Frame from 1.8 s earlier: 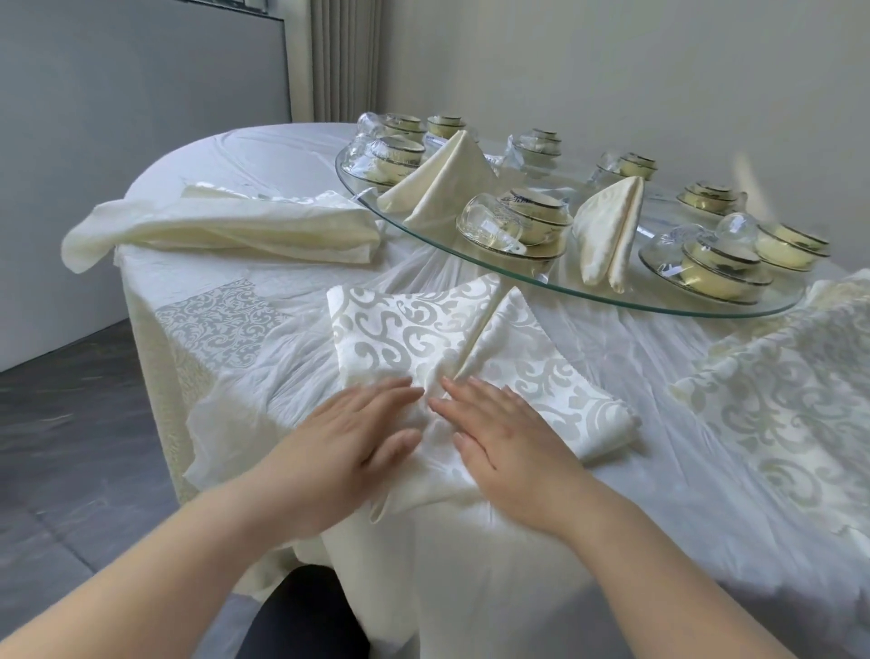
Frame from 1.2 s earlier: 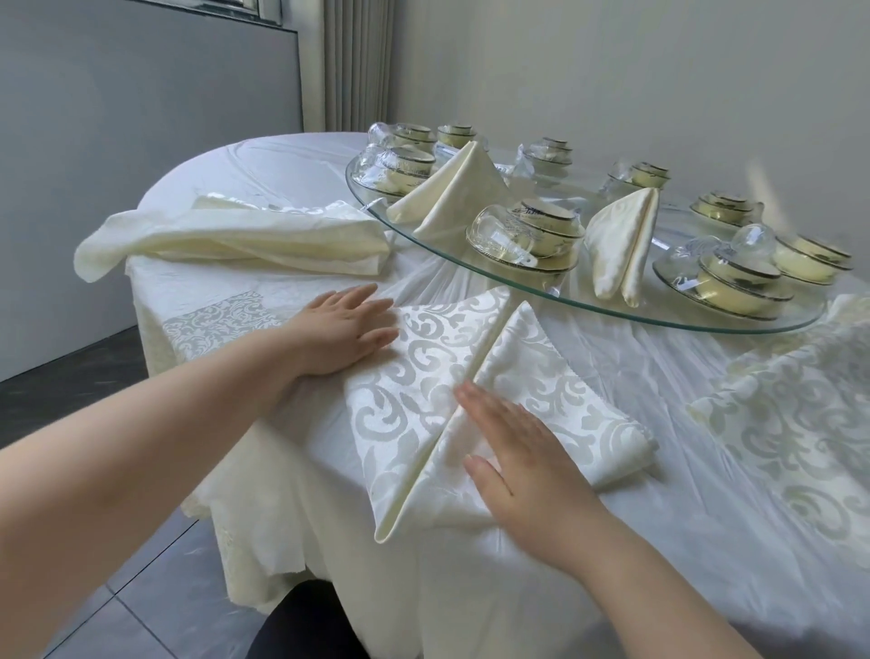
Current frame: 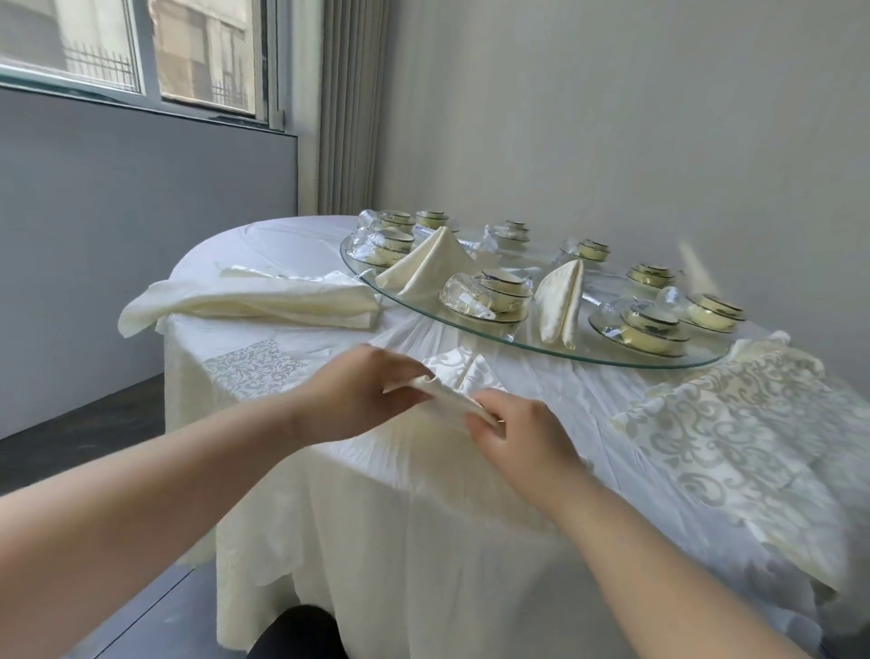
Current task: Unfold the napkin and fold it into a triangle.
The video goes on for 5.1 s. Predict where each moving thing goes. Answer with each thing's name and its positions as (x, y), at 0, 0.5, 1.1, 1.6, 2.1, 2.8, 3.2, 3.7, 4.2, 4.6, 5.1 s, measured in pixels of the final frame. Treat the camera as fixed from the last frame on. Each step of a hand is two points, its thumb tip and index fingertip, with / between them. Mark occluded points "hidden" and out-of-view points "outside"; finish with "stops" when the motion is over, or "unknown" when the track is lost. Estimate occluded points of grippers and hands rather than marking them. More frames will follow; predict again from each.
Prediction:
cream patterned napkin: (451, 394) (557, 413) (473, 469) (470, 460) (478, 456) (489, 454) (483, 453) (487, 460) (503, 450) (488, 455) (508, 464)
left hand: (433, 390)/(428, 393) (546, 183)/(554, 203) (479, 363)/(485, 366) (479, 358)/(475, 349) (390, 419)/(399, 391) (384, 389)/(390, 391) (388, 397)/(391, 401) (378, 398)/(406, 401) (536, 473)/(513, 404) (514, 475)/(476, 466) (512, 462)/(467, 470)
right hand: (461, 406)/(484, 437) (639, 217)/(598, 223) (504, 382)/(513, 386) (504, 369)/(508, 373) (574, 443)/(561, 421) (605, 442)/(593, 438) (565, 456)/(551, 426) (543, 489)/(524, 476) (518, 456)/(512, 478) (495, 434)/(497, 402) (567, 414)/(556, 373)

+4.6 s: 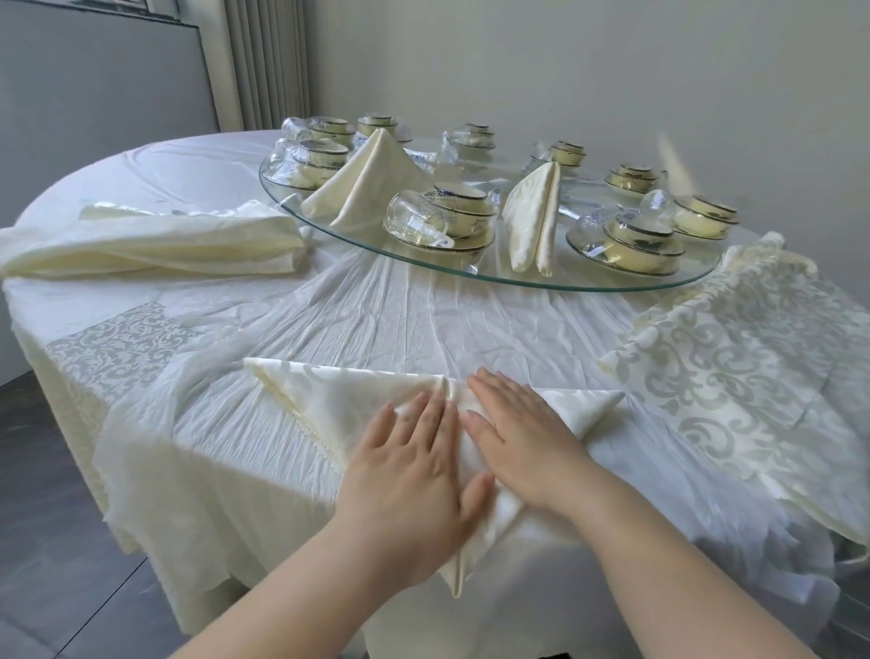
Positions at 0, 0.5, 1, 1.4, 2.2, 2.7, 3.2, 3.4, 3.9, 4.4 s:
cream patterned napkin: (451, 428) (476, 437) (450, 462) (434, 445) (447, 447) (447, 375) (442, 394) (444, 408) (440, 407) (428, 410)
left hand: (484, 458)/(438, 440) (480, 441)/(427, 444) (456, 375)/(433, 307) (404, 376)/(385, 328) (329, 388)/(341, 366) (330, 310)/(328, 297) (328, 396)/(328, 402) (311, 445)/(334, 427) (438, 422)/(424, 429) (388, 435)/(388, 426)
right hand: (457, 401)/(459, 357) (549, 368)/(532, 315) (426, 388)/(410, 355) (436, 389)/(410, 351) (521, 411)/(504, 378) (523, 336)/(538, 335) (560, 429)/(550, 432) (544, 472)/(537, 471) (457, 383)/(440, 347) (443, 393)/(419, 368)

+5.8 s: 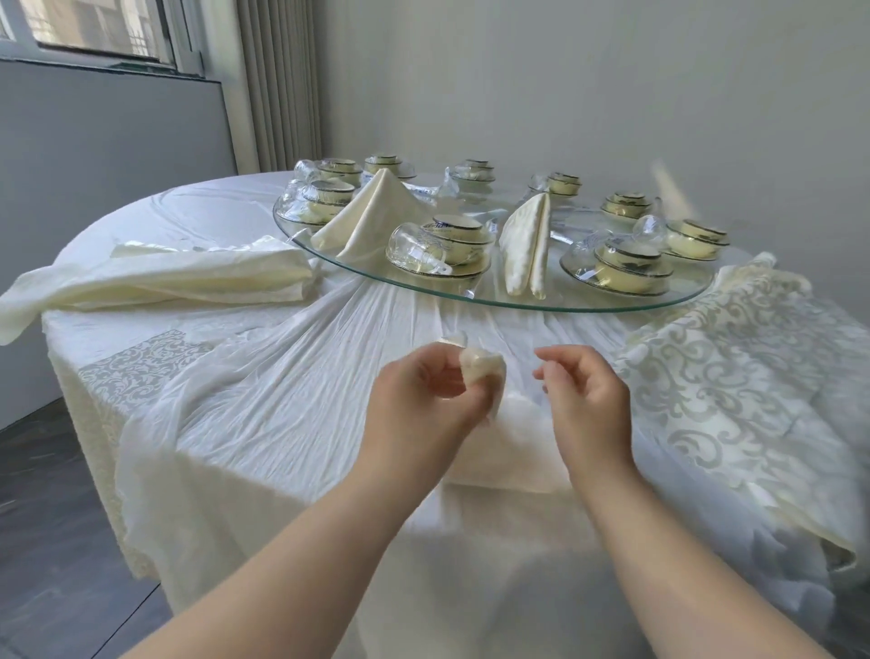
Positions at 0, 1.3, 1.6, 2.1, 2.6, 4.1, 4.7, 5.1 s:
cream patterned napkin: (503, 435) (509, 407) (544, 465) (501, 454) (509, 444) (503, 406) (546, 343) (545, 345)
left hand: (503, 363)/(493, 381) (568, 458)/(574, 462) (564, 448)/(565, 404) (501, 373)/(513, 346) (498, 425)/(505, 408) (460, 419)/(476, 343) (466, 316)/(462, 274) (466, 298)/(465, 270)
right hand: (541, 361)/(530, 353) (597, 461)/(564, 438) (602, 468)/(556, 444) (605, 473)/(559, 438) (605, 467)/(565, 438) (506, 413)/(527, 335) (549, 302)/(584, 326) (553, 328)/(572, 341)

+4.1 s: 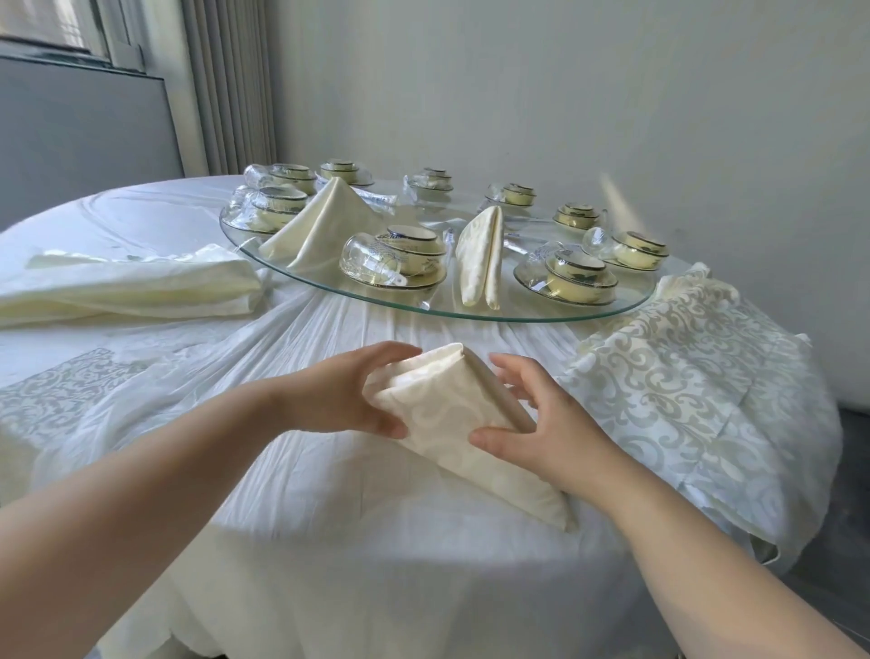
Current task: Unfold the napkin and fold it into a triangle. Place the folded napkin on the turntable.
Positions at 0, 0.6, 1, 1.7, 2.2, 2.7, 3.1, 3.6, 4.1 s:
cream patterned napkin: (455, 421) (498, 360) (496, 363) (486, 358) (486, 362) (485, 359) (486, 359) (534, 344) (487, 262)
round glass turntable: (444, 238) (444, 238) (449, 235) (446, 239) (444, 241) (442, 242) (441, 244) (434, 238) (422, 240)
left hand: (412, 436)/(429, 357) (420, 330)/(416, 287) (421, 310)/(420, 282) (396, 309)/(398, 289) (348, 288)/(336, 258) (403, 316)/(404, 286) (369, 305)/(360, 278) (413, 324)/(415, 285) (408, 326)/(402, 286)
right hand: (458, 430)/(478, 350) (499, 316)/(533, 339) (505, 341)/(524, 353) (513, 354)/(518, 353) (504, 352)/(515, 350) (506, 351)/(513, 347) (506, 346)/(519, 354) (543, 303)/(552, 317) (498, 234)/(507, 236)

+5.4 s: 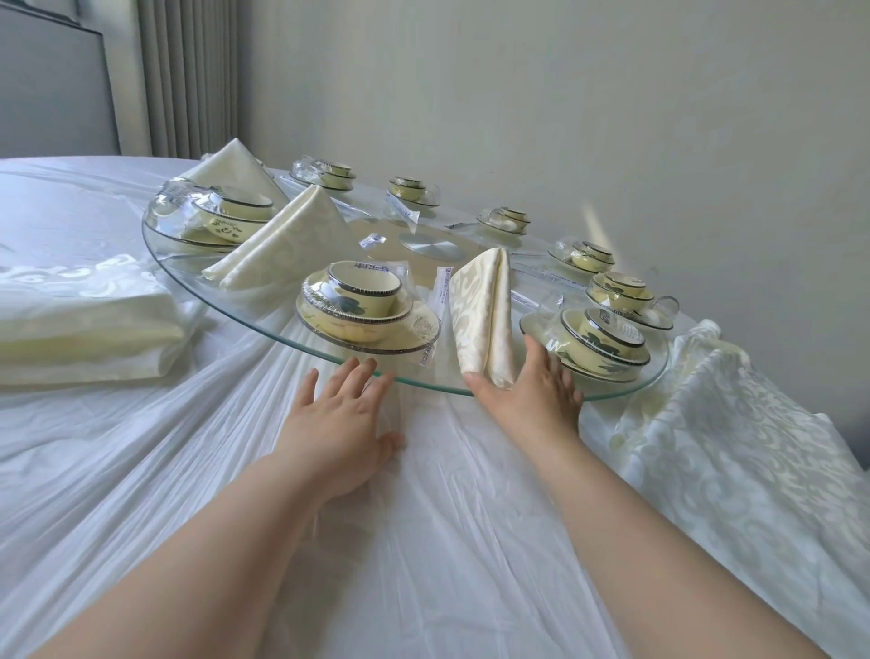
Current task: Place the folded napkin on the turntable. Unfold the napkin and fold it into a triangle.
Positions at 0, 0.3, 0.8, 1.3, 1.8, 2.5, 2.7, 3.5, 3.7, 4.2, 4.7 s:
cream patterned napkin: (741, 455) (741, 455) (833, 527) outside outside (651, 586) (548, 658) (422, 599) (420, 653) outside outside
left hand: (407, 413)/(396, 348) (405, 411)/(394, 353) (379, 457)/(389, 404) (799, 595)/(743, 427) (729, 451)/(787, 504) unknown
right hand: (467, 367)/(525, 324) (626, 570)/(648, 478) (686, 577)/(683, 592) (844, 522)/(866, 563) outside outside outside (527, 439)/(526, 434) (532, 426)/(530, 408) outside/(551, 619) outside

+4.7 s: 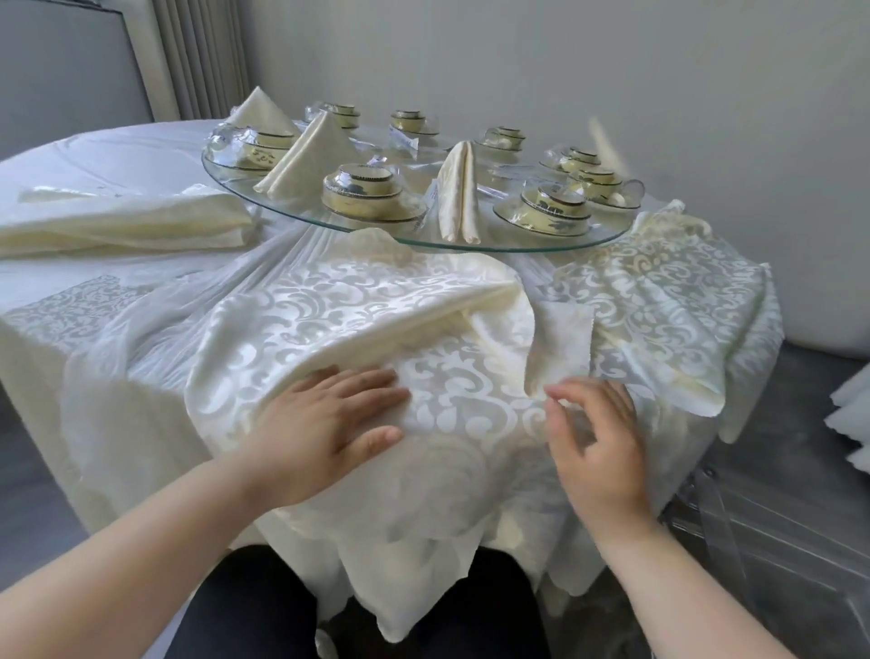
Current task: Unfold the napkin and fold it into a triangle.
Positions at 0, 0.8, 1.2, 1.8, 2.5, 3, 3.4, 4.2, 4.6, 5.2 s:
cream patterned napkin: (401, 380) (418, 402) (423, 413) (320, 361) (365, 346) (365, 355) (365, 351) (284, 335) (261, 355) (273, 360)
left hand: (392, 438)/(421, 372) (450, 646)/(478, 511) (448, 510)/(450, 506) (221, 326)/(196, 373) (357, 284)/(326, 264) (355, 293)/(343, 295) (331, 282)/(325, 286) (227, 238)/(225, 236) (157, 232)/(158, 241) (156, 279)/(149, 311)
right hand: (541, 397)/(529, 388) (472, 540)/(467, 538) (532, 531)/(514, 538) (330, 304)/(330, 282) (460, 343)/(491, 357) (476, 311)/(436, 300) (531, 333)/(520, 333) (462, 386)/(439, 366) (518, 345)/(507, 343) (432, 322)/(420, 297)

